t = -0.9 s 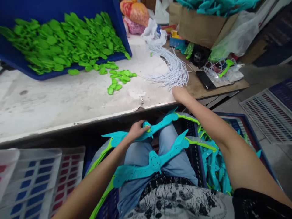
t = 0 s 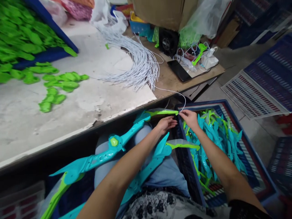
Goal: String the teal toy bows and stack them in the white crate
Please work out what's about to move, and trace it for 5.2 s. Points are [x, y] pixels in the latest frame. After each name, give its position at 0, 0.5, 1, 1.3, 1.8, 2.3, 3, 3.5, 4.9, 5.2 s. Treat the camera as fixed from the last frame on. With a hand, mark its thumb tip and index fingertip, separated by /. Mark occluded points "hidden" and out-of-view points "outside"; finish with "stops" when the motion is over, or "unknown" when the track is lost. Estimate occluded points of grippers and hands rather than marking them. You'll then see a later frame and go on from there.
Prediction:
teal toy bow with green tips: [115, 145] [115, 144] [107, 147] [99, 150] [132, 137] [135, 133] [132, 131] [130, 136] [134, 141] [135, 144]
white bowstring: [176, 92] [173, 93] [169, 105] [167, 108] [133, 141] [146, 148] [131, 152] [111, 157] [109, 166] [108, 171]
left hand: [172, 119]/[174, 117] [176, 115]/[177, 116] [147, 131]/[144, 136] [136, 148]/[134, 153] [60, 157]/[52, 170] [93, 180]/[104, 163] [58, 199]/[80, 191] outside outside outside
right hand: [179, 113]/[178, 114] [176, 113]/[175, 114] [175, 121]/[176, 109] [173, 128]/[171, 116] [191, 123]/[187, 118] [113, 160]/[107, 153] [114, 146]/[106, 142] [116, 148]/[111, 144] [56, 171]/[53, 168] outside

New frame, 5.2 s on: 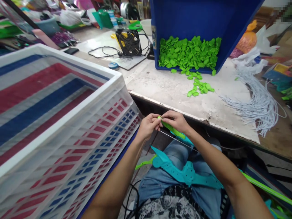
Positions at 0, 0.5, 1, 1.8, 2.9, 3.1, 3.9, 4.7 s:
teal toy bow with green tips: [203, 152] [178, 141] [184, 142] [204, 149] [209, 150] [205, 148] [200, 139] [198, 139]
teal toy bow with green tips: [189, 174] [189, 174] [189, 174] [189, 174] [189, 174] [189, 174] [189, 174] [190, 182]
white bowstring: [210, 158] [158, 145] [165, 142] [222, 157] [233, 158] [232, 161] [204, 159] [204, 159]
left hand: [163, 118]/[160, 117] [162, 120]/[158, 121] [162, 112]/[166, 113] [161, 111]/[158, 112] [163, 113]/[164, 114] [163, 114]/[164, 115] [170, 150]/[169, 144] [191, 202]/[198, 176]
right hand: [161, 118]/[159, 118] [156, 121]/[159, 123] [167, 98]/[168, 99] [160, 111]/[157, 110] [166, 111]/[164, 114] [168, 113]/[165, 115] [196, 142]/[196, 131] [201, 100]/[198, 98]

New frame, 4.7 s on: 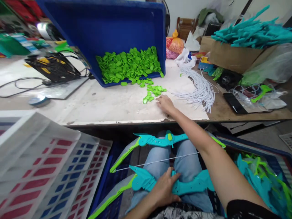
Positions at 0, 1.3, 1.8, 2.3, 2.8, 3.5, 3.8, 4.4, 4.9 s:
teal toy bow with green tips: [175, 184] [174, 175] [173, 177] [174, 174] [175, 176] [177, 169] [180, 174] [175, 179] [174, 179]
small green plastic cap: [159, 97] [183, 115] [174, 175] [174, 178] [176, 178] hidden hidden hidden hidden
small green plastic cap: hidden hidden hidden hidden hidden [162, 113] [160, 114] [170, 147] [175, 181]
left hand: [179, 205]/[181, 174] [174, 169]/[172, 154] [174, 168]/[173, 172] [176, 173]/[174, 172] [178, 192]/[177, 169] [178, 176]/[175, 168] [180, 182]/[177, 173] [177, 172]/[174, 177] [176, 170]/[172, 177]
right hand: [157, 102]/[156, 101] [185, 118]/[183, 116] [176, 181]/[171, 179] [173, 181]/[173, 160] [154, 115]/[152, 114] [166, 112]/[166, 110] [166, 118]/[162, 119] [169, 153]/[167, 146] [176, 188]/[173, 181]

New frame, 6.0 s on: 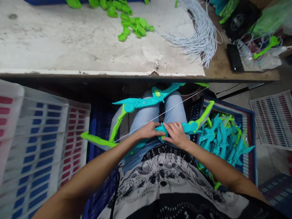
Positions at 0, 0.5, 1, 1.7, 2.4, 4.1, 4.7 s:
teal toy bow with green tips: [157, 96] [158, 97] [155, 100] [155, 98] [156, 103] stops
teal toy bow with green tips: [163, 130] [164, 143] [154, 134] [151, 132] [151, 132] [152, 132] [168, 129]
white bowstring: hidden hidden hidden hidden [218, 112] [164, 148] [173, 165]
small green plastic cap: [157, 94] [156, 95] [154, 96] [155, 96] [156, 100] stops
left hand: [166, 134]/[161, 133] [162, 150]/[168, 139] [151, 139]/[162, 135] [162, 102]/[161, 95] [186, 122]/[183, 115] [95, 135]/[110, 148] [147, 171]/[147, 170]
right hand: [162, 140]/[163, 124] [161, 103]/[154, 90] [154, 110]/[151, 97] unknown

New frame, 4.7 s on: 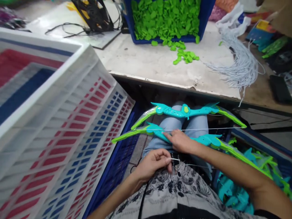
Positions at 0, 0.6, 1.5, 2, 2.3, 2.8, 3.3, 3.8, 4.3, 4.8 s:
teal toy bow with green tips: [187, 141] [191, 144] [187, 148] [185, 155] [178, 155] [163, 144] [150, 126] [158, 136] [170, 145] [176, 152]
white bowstring: [196, 166] [172, 157] [170, 158] [161, 167] [146, 164] [133, 144] [138, 143] [153, 150] [160, 150] [164, 152]
left hand: [173, 159]/[170, 162] [122, 123]/[122, 124] [127, 118]/[123, 115] [128, 121]/[128, 117] [128, 119]/[128, 116] [129, 116]/[133, 114] [124, 102]/[126, 105] [126, 102]/[128, 104] [125, 102]/[126, 105] [133, 107]/[135, 107]
right hand: [171, 142]/[162, 134] [184, 146]/[173, 140] [182, 149]/[171, 141] [137, 117]/[134, 114] [127, 115]/[129, 116] [143, 83]/[146, 87] [126, 109]/[124, 112] [127, 102]/[122, 103] [128, 103]/[120, 100] [131, 103]/[134, 109]

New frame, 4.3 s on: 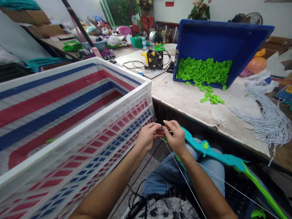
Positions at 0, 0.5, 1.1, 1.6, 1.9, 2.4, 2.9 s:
teal toy bow with green tips: [205, 148] [205, 148] [205, 148] [205, 148] [209, 151] [204, 166] [203, 164]
teal toy bow with green tips: [192, 179] [197, 191] [195, 194] [203, 198] [205, 200] [204, 179] [203, 177]
white bowstring: [221, 179] [221, 179] [221, 179] [221, 179] [228, 172] [250, 171] [269, 167]
white bowstring: [186, 181] [188, 185] [176, 188] [186, 209] [195, 207] [214, 164] [212, 158]
left hand: [163, 125]/[161, 127] [166, 131]/[167, 131] [160, 139]/[161, 142] [170, 179]/[175, 178] [195, 183]/[198, 181] [195, 164]/[199, 153] [198, 159]/[205, 151]
right hand: [164, 127]/[159, 122] [165, 127]/[164, 131] [162, 136]/[160, 139] [203, 153]/[206, 144] [210, 156]/[207, 147] [213, 154]/[211, 153] [218, 181]/[217, 169]

